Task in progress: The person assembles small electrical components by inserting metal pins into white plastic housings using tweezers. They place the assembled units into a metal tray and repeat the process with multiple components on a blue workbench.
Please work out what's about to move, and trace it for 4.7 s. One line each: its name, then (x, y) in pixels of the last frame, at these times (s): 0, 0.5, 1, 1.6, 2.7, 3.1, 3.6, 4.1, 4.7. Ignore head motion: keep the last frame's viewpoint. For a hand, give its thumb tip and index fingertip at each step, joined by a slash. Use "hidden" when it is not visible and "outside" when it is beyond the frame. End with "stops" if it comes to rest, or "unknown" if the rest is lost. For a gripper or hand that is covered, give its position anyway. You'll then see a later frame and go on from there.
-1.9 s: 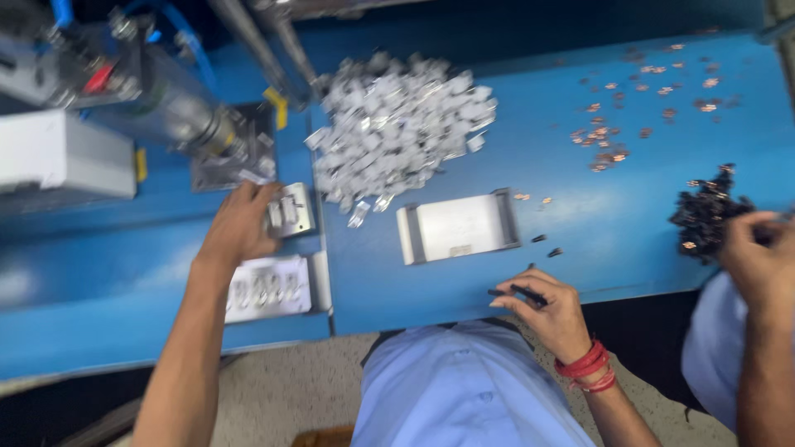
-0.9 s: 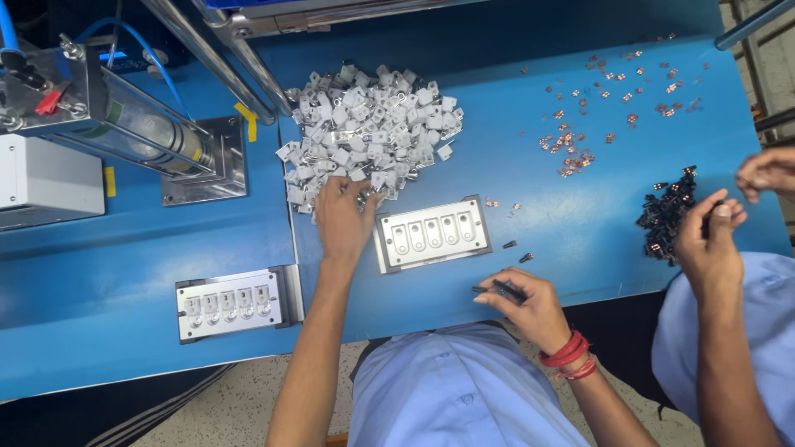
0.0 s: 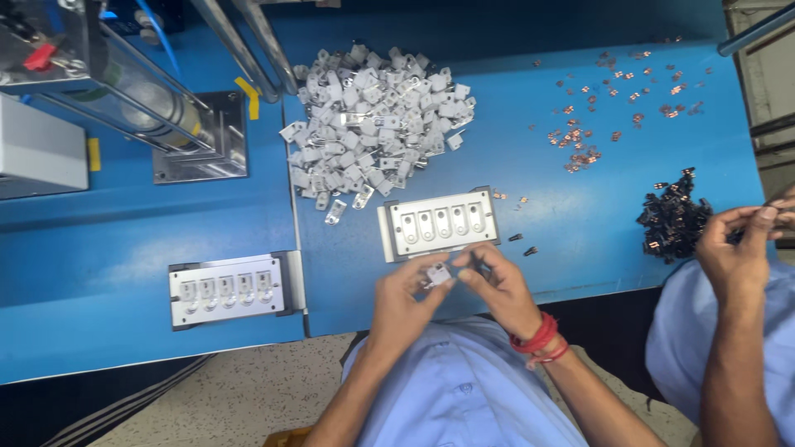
black tweezers: (479, 266) (479, 286) (498, 269) (521, 278) (492, 257) (494, 269) (515, 264) (504, 286) (508, 281)
white plastic housing: (436, 276) (440, 278) (409, 223) (414, 218) stops
white plastic housing: (335, 211) (335, 211) (335, 211) (347, 211) (447, 265) (454, 274) (458, 277) (451, 287) (432, 233)
small black pin: (511, 263) (511, 263) (511, 263) (511, 263) hidden hidden (475, 278) hidden hidden
left hand: (447, 286)/(448, 259) (454, 281)/(458, 259) (415, 231)/(408, 205) (354, 210)/(341, 207) (456, 275)/(455, 251) (450, 283)/(461, 262) (462, 286)/(467, 262) (464, 289)/(464, 268) (439, 246)/(437, 224)
right hand: (461, 272)/(457, 264) (489, 298)/(489, 292) (498, 278)/(500, 265) (504, 281)/(514, 271) (465, 269)/(466, 261) (469, 281)/(475, 266) (486, 283)/(487, 270) (491, 286)/(487, 276) (500, 285)/(505, 279)

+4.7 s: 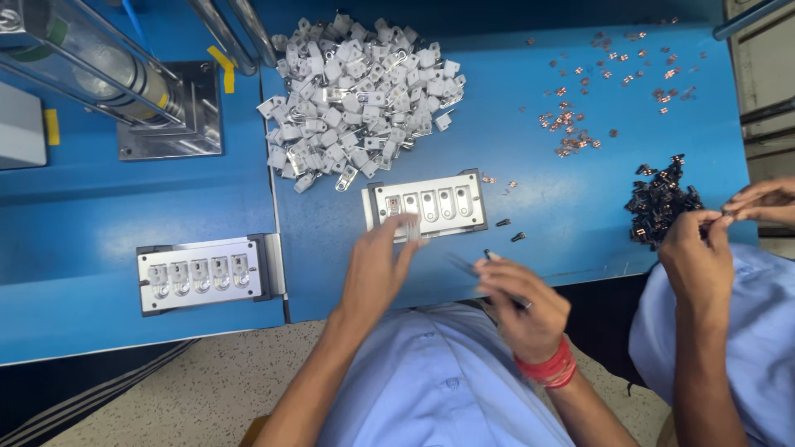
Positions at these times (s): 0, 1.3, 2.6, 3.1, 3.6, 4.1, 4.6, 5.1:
black tweezers: (487, 278) (464, 263) (545, 264) (531, 254) (487, 268) (492, 278) (477, 275) (555, 258)
white plastic housing: (409, 227) (409, 208) stops
white plastic housing: hidden (425, 268) (428, 205) stops
white plastic housing: hidden hidden hidden (389, 140) (451, 264) (434, 264) (434, 252) (442, 206)
left hand: (418, 240)/(417, 217) (430, 276)/(436, 257) (422, 208)/(409, 174) (407, 143)/(388, 131) (453, 275)/(463, 246) (442, 271)/(448, 245) (438, 256)/(444, 231) (417, 191)/(410, 166)
right hand: (480, 282)/(484, 275) (433, 272)/(441, 271) (539, 260)/(536, 244) (512, 252)/(520, 241) (463, 270)/(467, 269) (481, 280)/(483, 267) (480, 292)/(487, 285) (543, 259)/(538, 247)

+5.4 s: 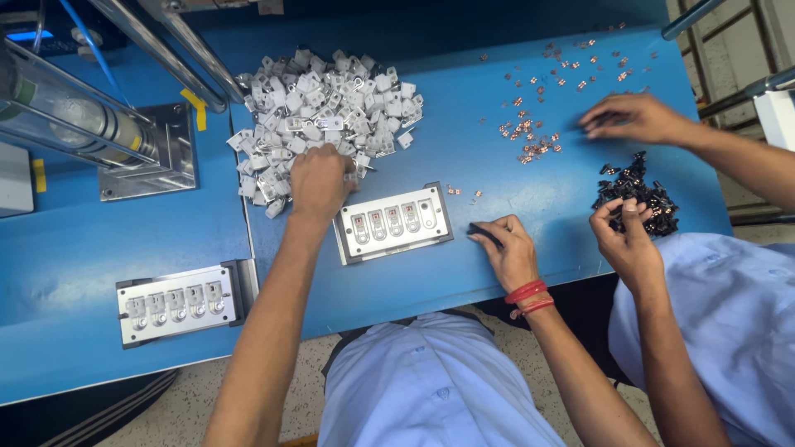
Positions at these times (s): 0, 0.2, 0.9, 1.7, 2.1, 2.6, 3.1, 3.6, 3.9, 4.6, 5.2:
black tweezers: (487, 235) (489, 248) (443, 275) (482, 268) (453, 216) (489, 259) (516, 243) (523, 244) (537, 237) (561, 184) (538, 209)
five-slot metal tray: (394, 221) (394, 221) (394, 221) (394, 221) (393, 228) (78, 339) (122, 306) stops
white plastic housing: hidden (351, 177) (401, 280) (457, 269) (427, 219) hidden hidden hidden hidden hidden hidden
handful of black pins: hidden hidden hidden hidden hidden hidden hidden hidden outside outside (446, 267)
left hand: (356, 188)/(351, 171) (356, 189)/(350, 178) (410, 285)/(416, 262) (462, 315)/(455, 248) (401, 238)/(395, 231) (80, 361)/(65, 351) (96, 273)/(71, 271) outside outside outside (457, 278)/(456, 265)
right hand: (473, 241)/(477, 224) (466, 250)/(474, 238) (428, 284)/(425, 275) (455, 278)/(460, 254) (434, 229)/(436, 197) (471, 259)/(481, 245) (502, 237)/(510, 230) (515, 232)/(518, 227) (532, 231)/(536, 226) (561, 190)/(561, 179) (522, 211)/(528, 196)

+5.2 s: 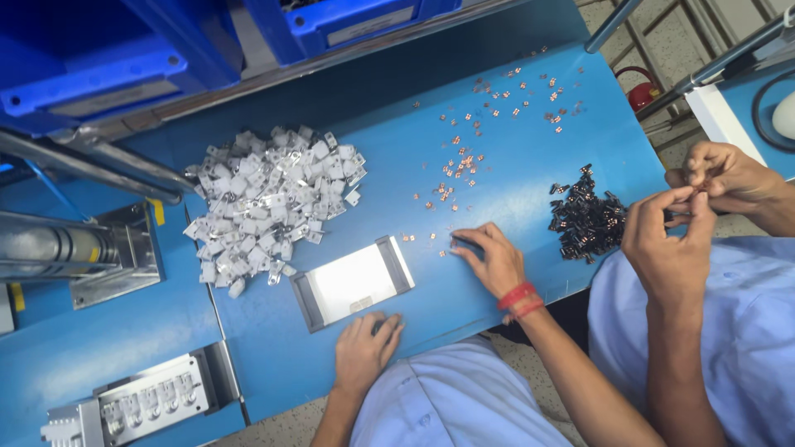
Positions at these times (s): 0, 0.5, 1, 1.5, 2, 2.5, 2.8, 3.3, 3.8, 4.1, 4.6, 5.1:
black tweezers: (468, 245) (477, 252) (439, 299) (436, 350) (438, 339) (440, 313) (454, 262) (420, 347) (428, 297) (433, 235) (446, 302) (426, 349)
handful of black pins: (378, 325) (370, 324) (361, 323) stops
small black pin: hidden hidden hidden (422, 373) (419, 355) (436, 313) (446, 290) stops
small black pin: hidden hidden hidden hidden hidden hidden hidden (401, 351) (418, 322) (427, 305) stops
left hand: (400, 330)/(397, 317) (388, 331)/(388, 318) (394, 335)/(388, 314) (410, 373)/(420, 370) (405, 351)/(418, 353) (403, 343)/(392, 322) (398, 332)/(394, 317) (396, 342)/(393, 318) (393, 332)/(378, 303) (383, 321)/(376, 313) (377, 322)/(373, 316) (381, 360)/(380, 344)
right hand: (453, 250)/(457, 233) (456, 250)/(459, 239) (421, 304)/(418, 296) (420, 382)/(420, 370) (416, 362)/(420, 354) (419, 327)/(417, 304) (433, 270)/(444, 255) (409, 348)/(399, 327) (414, 320)/(415, 292) (408, 250)/(426, 237) (426, 306)/(425, 295) (410, 350)/(409, 340)

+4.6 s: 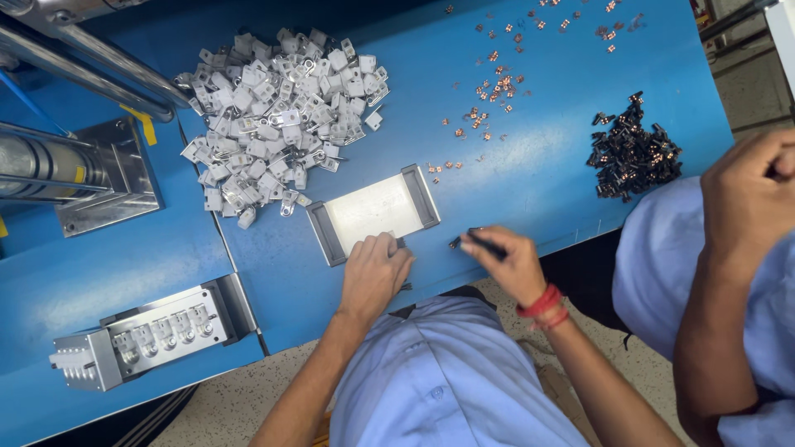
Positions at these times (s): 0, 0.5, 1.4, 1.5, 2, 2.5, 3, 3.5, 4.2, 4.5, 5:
black tweezers: (487, 245) (464, 292) (482, 254) (498, 234) (491, 217) (436, 315) (473, 275) (468, 189) (464, 322) (463, 307) (509, 196)
left hand: (411, 264)/(406, 257) (417, 302)/(416, 286) (400, 259)/(405, 240) (374, 277)/(394, 240) (391, 272)/(389, 259) (410, 311)/(411, 306) (409, 287)/(394, 264) (420, 265)/(409, 261) (429, 309)/(435, 282) (427, 304)/(428, 269) (432, 258)/(421, 250)
right hand: (466, 249)/(464, 237) (447, 293)/(446, 283) (465, 272)/(475, 251) (471, 241)/(483, 225) (464, 218)/(466, 208) (417, 323)/(422, 306) (448, 294)/(460, 267) (456, 191)/(455, 182) (444, 324)/(440, 299) (440, 320)/(449, 297) (485, 198)/(492, 180)

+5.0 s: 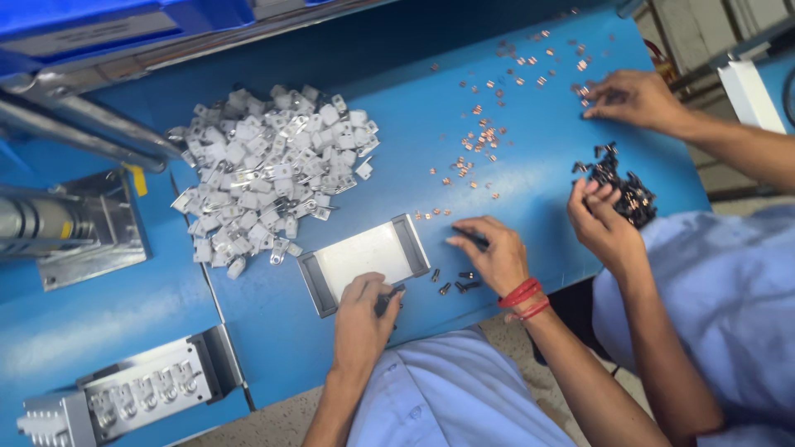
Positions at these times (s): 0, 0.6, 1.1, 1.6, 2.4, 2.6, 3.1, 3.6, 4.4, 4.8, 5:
black tweezers: (471, 236) (453, 216) (402, 341) (447, 263) (421, 223) (434, 270) (415, 362) (456, 254) (414, 325) (422, 346) (464, 293)
left hand: (399, 296)/(388, 289) (383, 315)/(391, 306) (379, 328)/(390, 330) (395, 303)/(386, 287) (389, 325)/(388, 315) (369, 321)/(377, 312) (378, 375)/(388, 338) (392, 309)/(390, 299) (387, 312)/(385, 307) (400, 359)/(399, 322) (389, 347)/(396, 319)
right hand: (448, 238)/(455, 221) (440, 225)/(444, 208) (389, 343)/(388, 328) (428, 273)/(441, 255) (407, 227)/(413, 214) (408, 275)/(412, 264) (388, 383)/(388, 374) (440, 259)/(446, 244) (401, 317)/(396, 301) (412, 347)/(409, 326) (438, 300)/(448, 278)

